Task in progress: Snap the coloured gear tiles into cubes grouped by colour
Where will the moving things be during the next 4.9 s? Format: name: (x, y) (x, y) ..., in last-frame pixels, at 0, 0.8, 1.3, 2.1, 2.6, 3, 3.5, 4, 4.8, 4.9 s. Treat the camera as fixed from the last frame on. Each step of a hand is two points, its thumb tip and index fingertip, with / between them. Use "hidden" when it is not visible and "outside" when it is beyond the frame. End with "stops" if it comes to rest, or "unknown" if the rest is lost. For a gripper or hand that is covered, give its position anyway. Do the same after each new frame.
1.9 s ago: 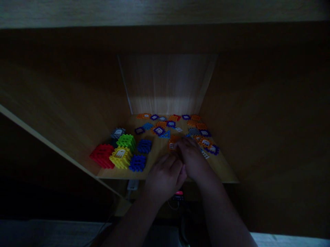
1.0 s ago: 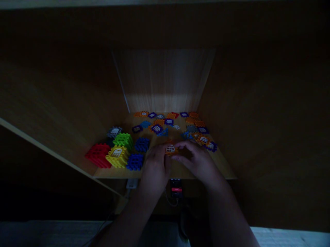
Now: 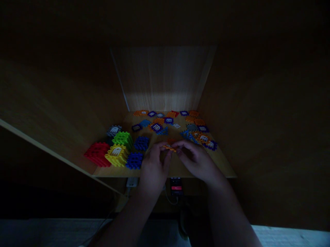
orange gear tile with white window: (172, 149) (176, 136) (178, 135) (177, 136) (175, 137) (175, 136) (174, 137) (170, 140) (175, 133) (173, 134)
plain orange gear tile: (168, 141) (168, 141) (172, 148) (170, 149) (165, 148) (167, 147) (170, 146) (171, 148) (169, 144) (168, 145)
left hand: (168, 152)/(166, 145) (165, 152)/(171, 144) (179, 160)/(174, 156) (166, 153)/(174, 147) (157, 152)/(165, 144) (158, 150)/(165, 144) (169, 151)/(173, 146) (171, 154)/(172, 145) (165, 149)/(168, 145) (166, 149)/(169, 146)
right hand: (177, 152)/(172, 149) (180, 142)/(180, 138) (182, 141)/(182, 137) (181, 141)/(181, 137) (178, 143)/(179, 139) (181, 141)/(180, 139) (179, 140)/(179, 141) (177, 139)/(174, 142) (180, 137)/(179, 139) (178, 138)/(177, 140)

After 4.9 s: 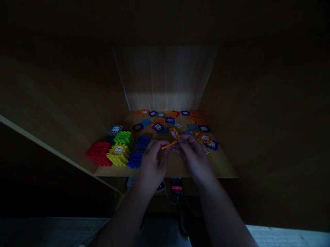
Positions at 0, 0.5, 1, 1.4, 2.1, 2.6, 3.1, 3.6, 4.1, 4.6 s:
orange gear tile with white window: (174, 134) (174, 137) (170, 142) (177, 134) hidden hidden hidden (185, 136) stops
left hand: (168, 149)/(171, 146) (165, 151)/(171, 147) (169, 150)/(170, 147) (167, 150)/(172, 147) (167, 149)/(170, 147) (166, 149)/(171, 147) (168, 153)/(175, 151) (170, 155)/(174, 153) (171, 154)/(174, 152) (172, 155)/(175, 150)
right hand: (179, 138)/(179, 140) (178, 144)/(179, 142) (175, 149)/(177, 145) (182, 140)/(183, 139) (182, 148)/(176, 143) (177, 149)/(175, 147) (176, 149)/(176, 147) (192, 140)/(189, 139) stops

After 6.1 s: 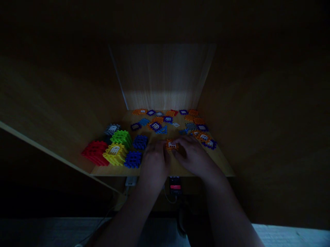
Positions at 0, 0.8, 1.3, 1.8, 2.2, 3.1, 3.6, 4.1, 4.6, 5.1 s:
orange gear tile with white window: (204, 137) (204, 137) (204, 137) hidden hidden (202, 129) (174, 146) (169, 146) (168, 145) (169, 143)
right hand: (174, 150)/(172, 145) (174, 150)/(173, 145) (175, 150)/(173, 145) (201, 139)/(198, 135) (199, 140)/(200, 135) (203, 134)/(202, 130) (173, 149)/(172, 146) (176, 149)/(175, 147) (173, 152)/(174, 147) (174, 148)/(175, 145)

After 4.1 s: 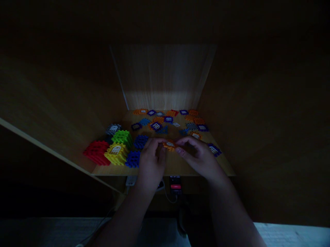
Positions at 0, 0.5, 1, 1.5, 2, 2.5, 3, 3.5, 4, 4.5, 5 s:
right hand: (177, 149)/(176, 146) (174, 152)/(175, 147) (175, 147)/(176, 145) (175, 148)/(176, 146) (177, 150)/(176, 143) (178, 150)/(177, 145) (195, 138)/(191, 137) (200, 139)/(196, 138) (198, 138)/(197, 138) (203, 136)/(199, 133) (199, 135)/(196, 131)

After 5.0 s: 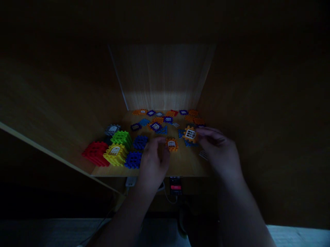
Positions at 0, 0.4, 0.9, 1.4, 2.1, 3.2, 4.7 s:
orange gear tile with white window: (190, 134) (175, 152) (176, 151) (169, 148) (172, 141) stops
left hand: (166, 147)/(166, 140) (167, 155)/(176, 149) (169, 154)/(172, 148) (162, 152)/(165, 148) (164, 150)/(165, 142) stops
right hand: (198, 135)/(195, 131) (179, 149)/(177, 143) (177, 146)/(176, 145) (172, 156)/(172, 148) (177, 146)/(176, 140) (178, 147)/(175, 140) (182, 143)/(178, 138)

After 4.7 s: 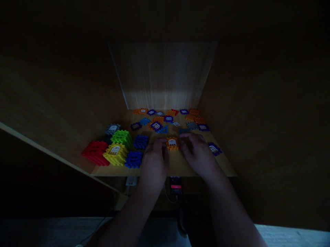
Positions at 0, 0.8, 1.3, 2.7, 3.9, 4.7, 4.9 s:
plain orange gear tile: (200, 120) (200, 120) (200, 120) (180, 115) (172, 147) (173, 148) (172, 150)
left hand: (164, 149)/(167, 143) (164, 149)/(167, 143) (163, 150)/(166, 142) (166, 149)/(165, 137) (170, 151)/(170, 144) (171, 153)/(172, 146) (172, 153)/(172, 147)
right hand: (182, 143)/(179, 138) (185, 144)/(179, 140) (193, 140)/(189, 136) (181, 121)/(184, 116) (179, 149)/(176, 148) stops

